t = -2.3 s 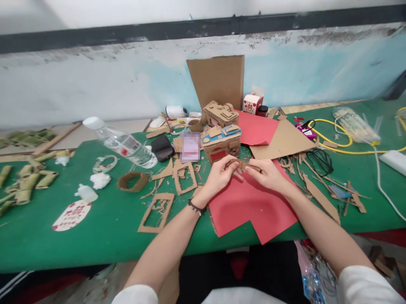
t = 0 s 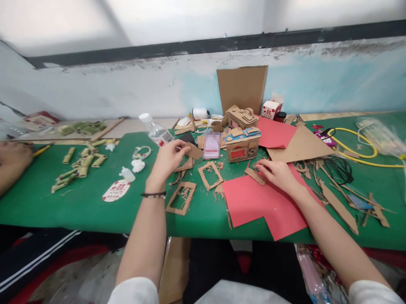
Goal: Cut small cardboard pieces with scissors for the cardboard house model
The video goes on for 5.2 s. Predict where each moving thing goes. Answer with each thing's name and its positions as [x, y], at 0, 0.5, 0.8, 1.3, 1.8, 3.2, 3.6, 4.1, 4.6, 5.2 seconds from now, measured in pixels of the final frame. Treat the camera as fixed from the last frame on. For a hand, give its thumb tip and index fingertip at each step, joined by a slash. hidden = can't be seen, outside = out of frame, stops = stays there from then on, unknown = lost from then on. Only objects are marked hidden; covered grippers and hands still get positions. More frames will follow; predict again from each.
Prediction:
small flat cardboard piece: [193, 151] [261, 156] [258, 164] [258, 163] [262, 162] [264, 167] [266, 165] [269, 162] stops
left hand: [192, 149]/[191, 148] [255, 158]/[256, 159] [257, 159]/[257, 162] [261, 160]/[257, 163] [259, 159]/[255, 162] [259, 162]/[259, 167] [265, 164]/[265, 166] [266, 165]/[261, 171] [265, 165]/[261, 171] [261, 161]/[259, 172]
right hand: [258, 166]/[255, 167] [263, 162]/[265, 167] [260, 165]/[269, 175] [256, 167]/[267, 176] [254, 167]/[258, 176] [260, 162]/[254, 166] [262, 160]/[256, 166] [266, 157]/[263, 163] [265, 159]/[262, 167] [262, 161]/[258, 169]

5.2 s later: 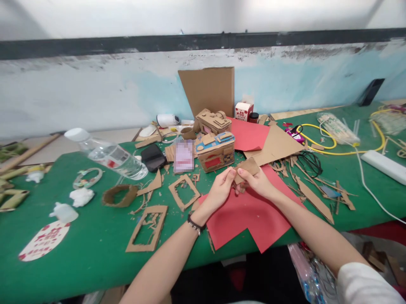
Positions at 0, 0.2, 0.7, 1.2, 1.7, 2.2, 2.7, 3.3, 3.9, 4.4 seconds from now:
small flat cardboard piece: [246, 171] [239, 172] [237, 176] [237, 169] [235, 171] [233, 173] [231, 174] [235, 178] [233, 175] [235, 172]
left hand: [237, 169]/[237, 180] [234, 168]/[231, 181] [236, 168]/[233, 174] [236, 171]/[231, 173] [235, 170]/[237, 169] [234, 169]/[235, 170] [233, 167]/[233, 169] [236, 168]/[237, 169] [236, 170]/[231, 171] [237, 170]/[233, 173]
right hand: [237, 169]/[236, 177] [241, 164]/[245, 172] [236, 169]/[237, 174] [238, 166]/[238, 170] [237, 167]/[235, 164] [236, 168]/[235, 167] [235, 169]/[235, 172] [240, 168]/[231, 161] [237, 172]/[229, 162] [239, 170]/[232, 161]

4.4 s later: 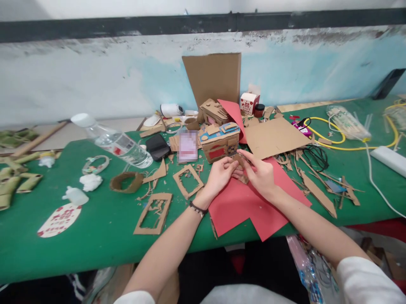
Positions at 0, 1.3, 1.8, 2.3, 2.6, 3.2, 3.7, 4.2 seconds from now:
left hand: [241, 161]/[237, 165] [237, 163]/[242, 157] [236, 159]/[234, 153] [241, 164]/[239, 164] [239, 159]/[237, 158] [240, 162]/[237, 157] [237, 160]/[234, 156] [236, 159]/[233, 157]
right hand: [243, 162]/[236, 152] [240, 160]/[236, 162] [239, 161]/[238, 160] [240, 166]/[247, 175] [240, 162]/[244, 166] [241, 159]/[240, 156] stops

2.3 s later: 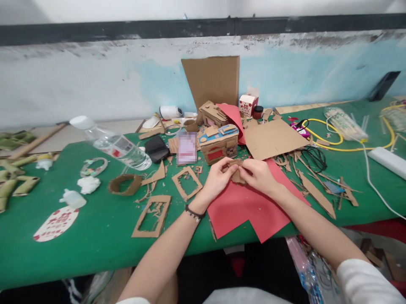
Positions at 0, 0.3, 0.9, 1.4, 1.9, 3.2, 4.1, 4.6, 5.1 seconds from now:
small flat cardboard piece: [238, 171] [236, 166] [237, 171] [235, 171] [235, 172] [236, 163] [236, 165] [237, 164] [239, 175]
large angular cardboard sheet: [275, 139] [275, 139] [275, 139] [275, 139] [275, 139] [274, 140] [278, 128] [280, 123] [279, 134]
left hand: [240, 165]/[238, 166] [238, 161]/[236, 159] [239, 163]/[236, 159] [236, 162]/[233, 158] [235, 160]/[232, 159] [233, 161]/[227, 160] [235, 163]/[230, 163] [234, 162]/[229, 162] [236, 168]/[233, 168]
right hand: [240, 168]/[246, 176] [239, 163]/[243, 168] [240, 161]/[239, 158] [239, 162]/[237, 158] [240, 162]/[236, 160] [285, 153]/[279, 146] [268, 141]/[271, 139] [265, 134]/[271, 134] unknown

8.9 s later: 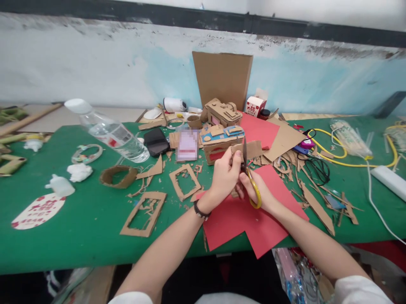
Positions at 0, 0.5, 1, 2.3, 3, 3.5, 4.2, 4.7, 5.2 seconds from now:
small flat cardboard piece: [242, 152] [241, 153] [238, 153] [234, 149] [241, 153] [234, 151] [244, 156] [243, 158] [245, 160]
scissors with yellow and red handles: [248, 174] [248, 173] [254, 169] [250, 174] [252, 172] [266, 162] [282, 171] stops
left hand: [239, 150]/[239, 160] [242, 151]/[241, 162] [244, 153]/[242, 164] [239, 148]/[236, 162] [248, 154]/[244, 167] [244, 153]/[239, 159] [245, 158]/[244, 160] stops
right hand: [238, 174]/[239, 183] [238, 172]/[240, 182] [245, 168]/[244, 176] [240, 173]/[240, 179] [241, 170]/[242, 181] [259, 169]/[265, 163] [249, 158]/[246, 155] [245, 162]/[244, 159] [246, 162]/[246, 166]

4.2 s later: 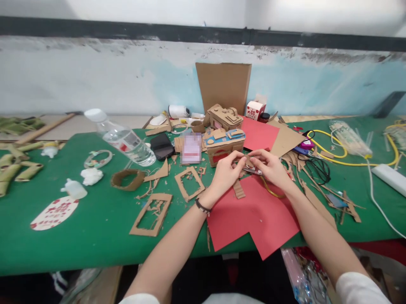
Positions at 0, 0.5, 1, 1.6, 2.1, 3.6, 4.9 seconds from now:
left hand: [246, 159]/[246, 161] [246, 159]/[244, 162] [245, 162]/[245, 162] [248, 170]/[254, 156] [248, 162]/[249, 162] [246, 160]/[248, 157] [249, 158]/[247, 158]
right hand: [250, 160]/[247, 157] [247, 163]/[246, 160] [248, 163]/[247, 167] [252, 159]/[250, 160] [252, 161]/[247, 161] [249, 160]/[247, 163] [254, 158]/[255, 167]

